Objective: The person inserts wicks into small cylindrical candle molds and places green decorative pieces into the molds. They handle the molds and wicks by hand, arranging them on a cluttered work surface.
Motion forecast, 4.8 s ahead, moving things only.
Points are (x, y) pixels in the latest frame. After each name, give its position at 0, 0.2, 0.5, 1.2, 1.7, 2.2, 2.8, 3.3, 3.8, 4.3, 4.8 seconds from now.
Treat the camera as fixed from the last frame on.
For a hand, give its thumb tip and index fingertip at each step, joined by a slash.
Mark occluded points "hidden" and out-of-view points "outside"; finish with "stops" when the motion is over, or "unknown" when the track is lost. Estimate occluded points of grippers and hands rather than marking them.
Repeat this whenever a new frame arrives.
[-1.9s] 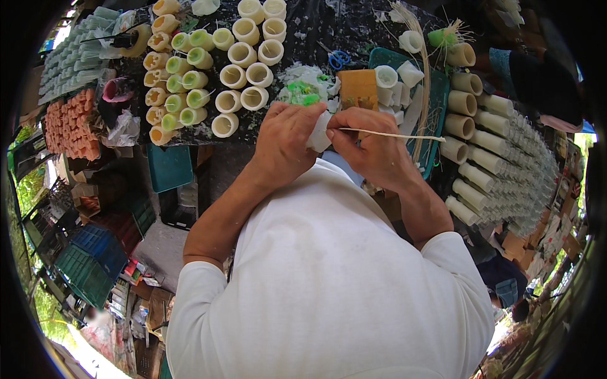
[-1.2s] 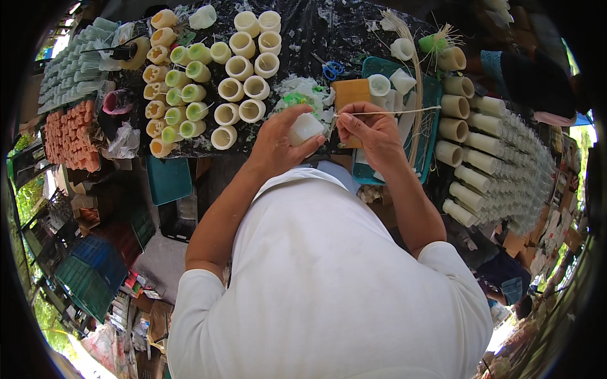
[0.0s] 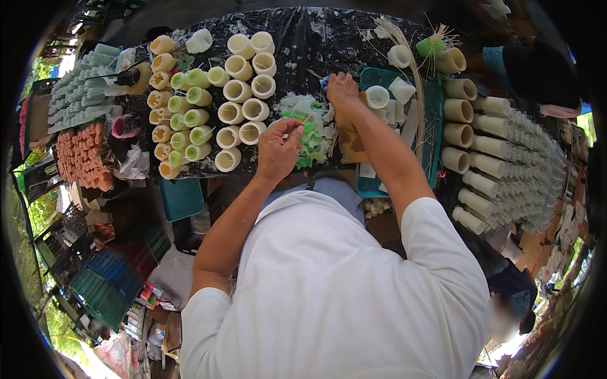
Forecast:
white faceted candle mold: hidden hidden hidden hidden hidden hidden (283, 130) (295, 138) (312, 150) (313, 166) (310, 166)
long white wick: (302, 157) (291, 161) (293, 165) (306, 166) (308, 163) (302, 149) (325, 147) (362, 119) (388, 136) (391, 164) (391, 178)
blue-handled scissors: (324, 82) (331, 78) (328, 126) (331, 131) (333, 127) (340, 72) (345, 66) stops
left hand: (300, 129)/(302, 124) (296, 125)/(298, 115) (297, 118)/(296, 103) (320, 115)/(323, 103) (318, 114)/(321, 101) (304, 121)/(303, 112) (300, 138)/(296, 134) (297, 130)/(290, 108) (322, 160)/(310, 127) (323, 177)/(315, 152) (306, 177)/(309, 148)
right hand: (335, 86)/(335, 84) (335, 78)/(343, 81) (322, 128)/(322, 131) (319, 136)/(326, 141) (322, 130)/(325, 135) (343, 71)/(350, 72) (310, 148)/(310, 140) (339, 124)/(337, 123) (346, 145)/(346, 137) (335, 172)/(336, 163) (332, 171)/(332, 164)

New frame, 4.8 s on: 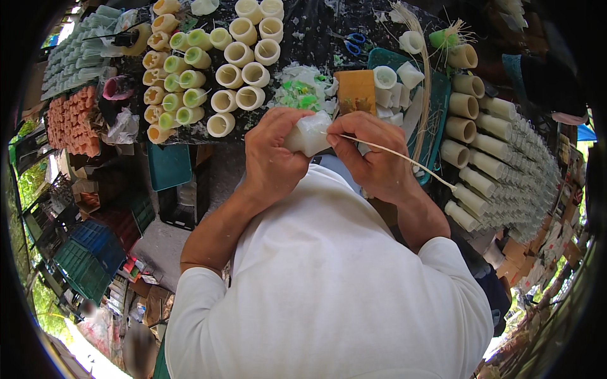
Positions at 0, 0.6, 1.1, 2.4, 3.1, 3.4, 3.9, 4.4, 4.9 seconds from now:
white faceted candle mold: (309, 135) (311, 135) (312, 134) (313, 126) (315, 102) (315, 104) (311, 102) (309, 102) (298, 96)
long white wick: (398, 154) (392, 159) (391, 141) (362, 73) hidden hidden hidden hidden (272, 63)
left hand: (304, 146)/(311, 114) (304, 149)/(312, 114) (307, 143)/(312, 111) (326, 134)/(314, 107) (307, 93)/(321, 86) (304, 100)/(322, 88) (307, 94)/(320, 84) (300, 91)/(315, 82) (290, 89)/(300, 75)
right hand: (335, 140)/(336, 132) (333, 137)/(335, 132) (331, 137)/(334, 129) (342, 113)/(338, 93) (333, 105)/(337, 79) (335, 104)/(334, 71) (327, 118)/(323, 109) (324, 104)/(323, 96) (312, 100)/(309, 90)

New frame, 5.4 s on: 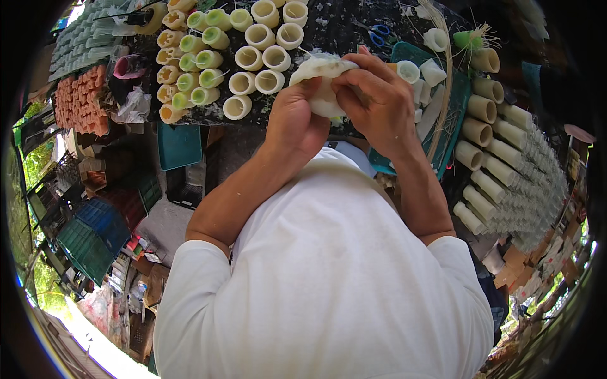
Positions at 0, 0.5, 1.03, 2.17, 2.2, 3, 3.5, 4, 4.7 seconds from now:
white faceted candle mold: (323, 83) (324, 84) (320, 91) (316, 96) (315, 91) (341, 92) (351, 82) (437, 38) (438, 38)
long white wick: (299, 48) (300, 49) (301, 55) (378, 82) (376, 81) hidden hidden hidden hidden
left hand: (314, 72)/(330, 60) (314, 75)/(328, 60) (310, 87)/(325, 75) (305, 107)/(314, 80) (307, 102)/(313, 73) (327, 95)/(330, 85) (328, 110)/(321, 106) (251, 169)/(245, 166) (247, 191)/(243, 191)
right hand: (340, 84)/(341, 77) (339, 87)/(338, 79) (334, 95)/(334, 83) (374, 82)/(368, 83) (372, 82)/(367, 83) (354, 107)/(372, 91) (351, 84)/(349, 74) (412, 35)/(417, 32) outside

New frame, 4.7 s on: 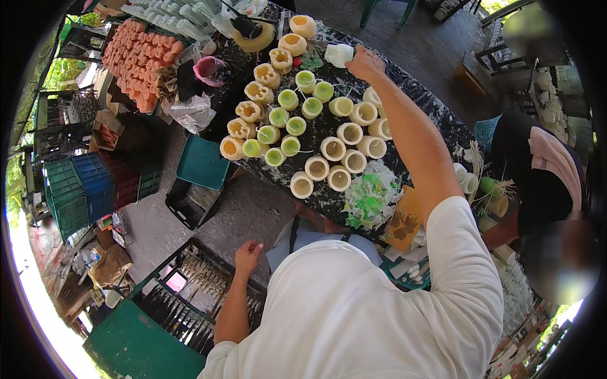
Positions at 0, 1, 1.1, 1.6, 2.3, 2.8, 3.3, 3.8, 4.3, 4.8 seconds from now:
white faceted candle mold: (339, 55) (450, 152) stops
white wax scrap: hidden hidden hidden hidden hidden hidden hidden (397, 214) (383, 222) (394, 210)
left hand: (261, 246)/(255, 242) (244, 231)/(241, 231) (243, 232)/(241, 232) (249, 255)/(245, 253) (247, 252)/(244, 250) (247, 236)/(244, 234) (233, 216)/(229, 210) (363, 217)/(362, 205) (383, 228)/(383, 221) (386, 219)/(386, 201)
right hand: (349, 63)/(359, 53) (447, 153)/(448, 148) (447, 152)/(448, 149) (436, 193)/(442, 184) (415, 222)/(425, 218) (369, 225)/(372, 223) (386, 190)/(393, 193) (404, 215)/(402, 211) (390, 215)/(386, 215) (400, 213)/(397, 209)

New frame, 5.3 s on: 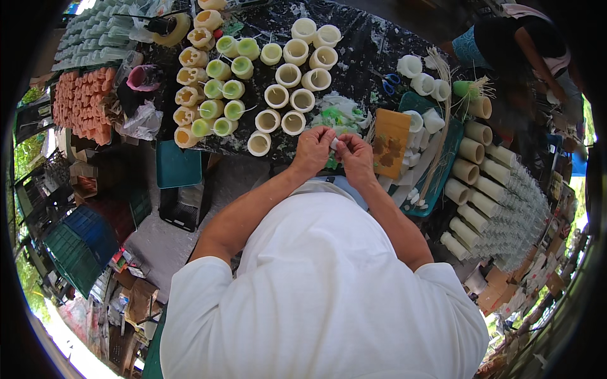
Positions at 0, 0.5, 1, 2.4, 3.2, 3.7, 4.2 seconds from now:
cream cylindrical candle mold: (302, 100) (302, 100) (302, 100) (331, 109) (302, 95) stops
white wax scrap: (335, 144) (332, 127) (336, 141) hidden hidden (323, 119) (332, 115)
left hand: (333, 131)/(335, 137) (309, 113)/(306, 109) (293, 115)/(292, 105) (297, 166)/(290, 150) (289, 162)/(282, 148) (302, 114)/(300, 104) (300, 104)/(301, 104)
right hand: (337, 141)/(335, 139) (333, 128)/(332, 123) (337, 135)/(336, 131) (336, 127)/(334, 118) (314, 131)/(319, 125) (326, 124)/(325, 114) (333, 118)/(333, 110)

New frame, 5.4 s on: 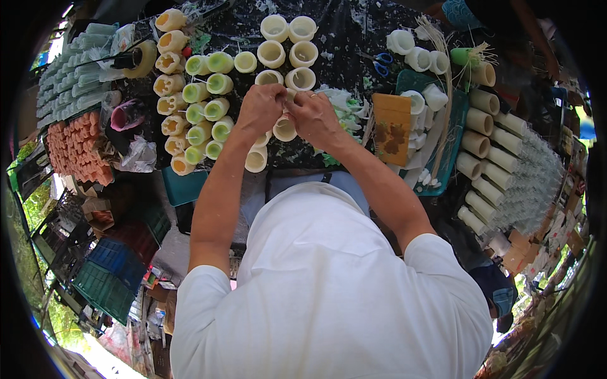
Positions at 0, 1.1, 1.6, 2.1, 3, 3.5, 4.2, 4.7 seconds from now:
white wax scrap: hidden hidden (342, 119) (328, 136) (310, 121) (300, 113) hidden hidden
left hand: (281, 96)/(283, 92) (286, 113)/(289, 110) (308, 123)/(306, 107) (330, 136)/(332, 137) (267, 127)/(262, 120) (283, 136)/(278, 128) (290, 157)/(288, 150) (317, 156)/(314, 148)
right hand: (294, 116)/(289, 105) (346, 109)/(348, 98) (344, 125)/(349, 118) (333, 132)/(329, 135) (307, 108)/(300, 93) (308, 117)/(307, 110) (350, 107)/(352, 102) (339, 113)/(341, 100)

